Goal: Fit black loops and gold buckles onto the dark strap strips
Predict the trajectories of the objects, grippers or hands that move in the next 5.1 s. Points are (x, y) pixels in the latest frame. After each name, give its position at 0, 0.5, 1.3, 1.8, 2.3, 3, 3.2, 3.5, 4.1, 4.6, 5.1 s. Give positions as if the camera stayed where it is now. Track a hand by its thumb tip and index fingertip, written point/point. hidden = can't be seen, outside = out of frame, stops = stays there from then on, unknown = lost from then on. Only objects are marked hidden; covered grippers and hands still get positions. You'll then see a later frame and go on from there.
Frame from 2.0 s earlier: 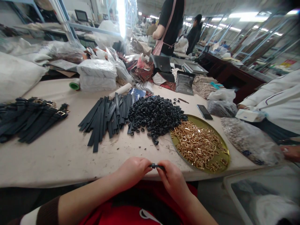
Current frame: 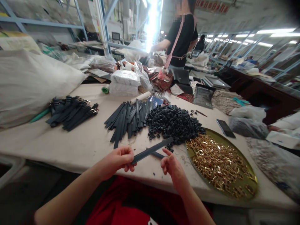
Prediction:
dark strap strip: (151, 150) (168, 160) (159, 174) (158, 178) (151, 169) (161, 156) (165, 157) (166, 161) (171, 162) (169, 158) (173, 160)
left hand: (136, 158)/(130, 160) (151, 164)/(147, 165) (169, 169)/(174, 169) (169, 169)/(175, 166) (158, 155)/(162, 155) (163, 156)/(166, 162) (165, 157)/(166, 163) (165, 162)/(164, 168) (170, 166)/(174, 160) (167, 160)/(167, 163) (171, 160)/(170, 165)
right hand: (171, 156)/(164, 154) (183, 157)/(185, 163) (178, 157)/(178, 163) (175, 156)/(176, 164) (172, 149)/(171, 149) (173, 154)/(172, 157) (175, 155)/(174, 153) (175, 158)/(174, 157) (172, 162)/(171, 162) (202, 146)/(201, 148) (180, 155)/(180, 160)

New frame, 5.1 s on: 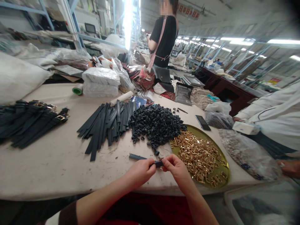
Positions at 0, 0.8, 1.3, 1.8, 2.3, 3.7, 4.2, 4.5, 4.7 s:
dark strap strip: (157, 165) (154, 167) (154, 171) (155, 177) (149, 165) (153, 167) (154, 171) (151, 174) (149, 175)
gold buckle: (162, 161) (158, 164) (152, 172) hidden hidden hidden (153, 173) hidden hidden
small black loop: hidden hidden hidden hidden (158, 152) hidden (156, 172) hidden hidden
left hand: (155, 165)/(154, 171) (153, 169)/(152, 175) (154, 171)/(152, 178) (154, 181)/(149, 188) (149, 167)/(150, 170) unknown
right hand: (163, 160)/(164, 163) (160, 164)/(161, 165) (157, 170)/(154, 171) (154, 176)/(156, 179) (160, 153)/(158, 151) (162, 165)/(163, 166) (163, 168)/(157, 169) (158, 172)/(153, 172) (157, 175)/(155, 178)

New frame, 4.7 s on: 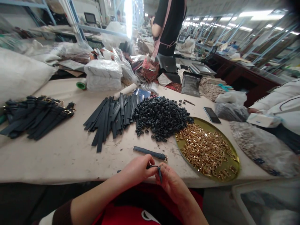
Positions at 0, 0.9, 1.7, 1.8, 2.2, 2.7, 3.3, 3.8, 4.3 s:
dark strap strip: (153, 166) (155, 178) (145, 148) (146, 150) (146, 149) (148, 146) stops
dark strap strip: hidden hidden hidden hidden (101, 121) (138, 170) (154, 154) (155, 165) (157, 153)
small black loop: hidden hidden hidden hidden hidden hidden (160, 152) (158, 165) hidden
left hand: (157, 168)/(154, 165) (158, 181)/(162, 183) (134, 134)/(133, 132) (121, 122)/(120, 121) (109, 120)/(105, 120) (148, 156)/(150, 147) (154, 154)/(152, 159) (155, 166)/(152, 171) (158, 155)/(159, 156)
right hand: (160, 166)/(158, 169) (158, 176)/(158, 178) (155, 154)/(155, 147) (155, 154)/(156, 145) (159, 153)/(159, 146) (162, 135)/(162, 134) (162, 152)/(162, 151) (160, 163)/(160, 161) (175, 144)/(172, 145)

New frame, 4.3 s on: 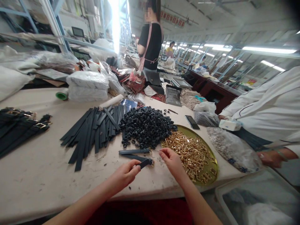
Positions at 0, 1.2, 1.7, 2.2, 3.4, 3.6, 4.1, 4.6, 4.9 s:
dark strap strip: (142, 165) (139, 167) (140, 174) (142, 175) (142, 163) (141, 168) (141, 172) (140, 179) (141, 180)
gold buckle: hidden (144, 167) (148, 168) (140, 176) hidden hidden (141, 173) (145, 177) hidden
small black loop: hidden hidden hidden hidden (150, 161) (148, 165) (147, 172) hidden hidden
left hand: (142, 167)/(145, 168) (141, 167)/(141, 172) (141, 175)/(139, 184) (141, 178)/(138, 183) (142, 162)/(140, 167) (142, 169)/(140, 175) (142, 175)/(144, 169) (143, 179)/(139, 179) (145, 182)/(141, 184)
right hand: (160, 154)/(157, 155) (145, 168)/(146, 165) (147, 169)/(149, 168) (145, 175)/(144, 178) (150, 158)/(148, 160) (149, 164)/(149, 165) (152, 169)/(148, 168) (145, 180)/(143, 181) (148, 177)/(147, 180)

